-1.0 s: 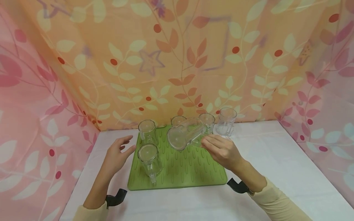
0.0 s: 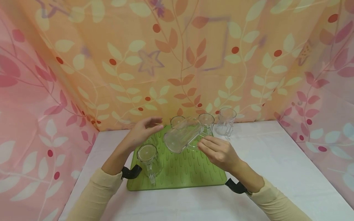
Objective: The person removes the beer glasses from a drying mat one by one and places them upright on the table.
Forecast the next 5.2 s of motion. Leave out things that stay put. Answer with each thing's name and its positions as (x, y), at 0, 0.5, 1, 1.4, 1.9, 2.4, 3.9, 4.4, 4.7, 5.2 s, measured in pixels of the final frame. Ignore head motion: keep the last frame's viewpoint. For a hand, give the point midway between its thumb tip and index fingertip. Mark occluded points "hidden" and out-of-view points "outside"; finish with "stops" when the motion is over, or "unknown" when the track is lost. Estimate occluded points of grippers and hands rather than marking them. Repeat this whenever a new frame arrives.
left hand: (162, 123) (172, 123) (179, 130) (179, 133) (179, 133) (179, 129) (174, 129) (174, 132) (174, 134) (174, 138)
right hand: (198, 146) (197, 147) (195, 148) (194, 149) (193, 148) (193, 148) (201, 137) stops

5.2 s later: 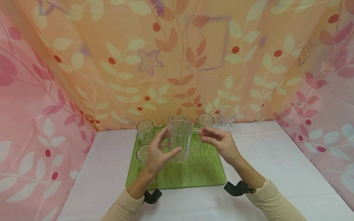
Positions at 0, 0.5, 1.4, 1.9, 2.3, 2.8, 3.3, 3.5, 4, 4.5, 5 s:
clear glass beer mug: (180, 139) (180, 140) (182, 142) (183, 143) (184, 143) (189, 138) (199, 126) (204, 122) (217, 112) (232, 105) (245, 101)
left hand: (174, 138) (175, 141) (176, 142) (178, 142) (179, 142) (176, 142) (158, 146) (151, 148) (138, 154) (133, 160) (134, 166)
right hand: (202, 135) (200, 136) (200, 137) (201, 138) (203, 137) (208, 133) (218, 126) (222, 122) (236, 114) (249, 107) (262, 103)

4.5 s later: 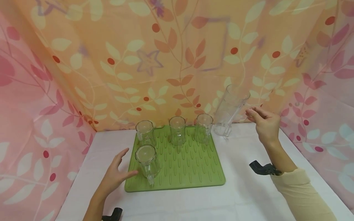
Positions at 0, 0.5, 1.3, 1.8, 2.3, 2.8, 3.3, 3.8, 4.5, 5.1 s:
clear glass beer mug: (231, 106) (245, 101) (251, 110) (246, 119) (242, 123) stops
right hand: (248, 108) (261, 103) (265, 114) (258, 122) (253, 126) (251, 128) (252, 128) (241, 136) (193, 153) (161, 170)

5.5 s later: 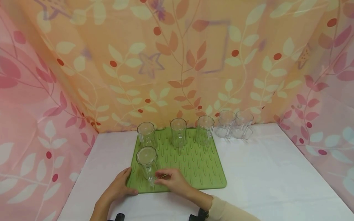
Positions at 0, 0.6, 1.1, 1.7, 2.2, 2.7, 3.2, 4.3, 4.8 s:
clear glass beer mug: (149, 163) (149, 163) (152, 162) (156, 162) (160, 161) (168, 157) (176, 151) (185, 150) (185, 149)
right hand: (152, 180) (147, 183) (156, 178) (166, 168) (173, 162) (181, 157) (190, 152) (200, 151) (200, 152)

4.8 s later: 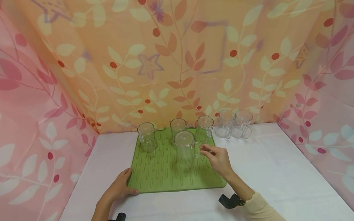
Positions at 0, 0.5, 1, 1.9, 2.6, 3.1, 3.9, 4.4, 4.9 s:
clear glass beer mug: (185, 149) (185, 147) (184, 144) (180, 145) (180, 148) (179, 150) (177, 153) (177, 156) (176, 156)
right hand: (200, 151) (201, 150) (200, 150) (199, 150) (197, 152) (196, 155) (193, 160) (192, 161) (191, 162)

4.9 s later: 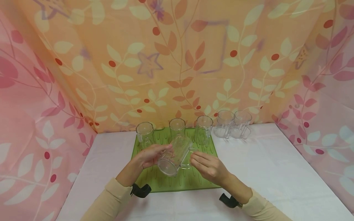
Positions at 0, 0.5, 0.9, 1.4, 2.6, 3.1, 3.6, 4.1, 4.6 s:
right hand: (190, 162) (188, 162) (188, 163) (188, 156) (194, 147) (195, 149) stops

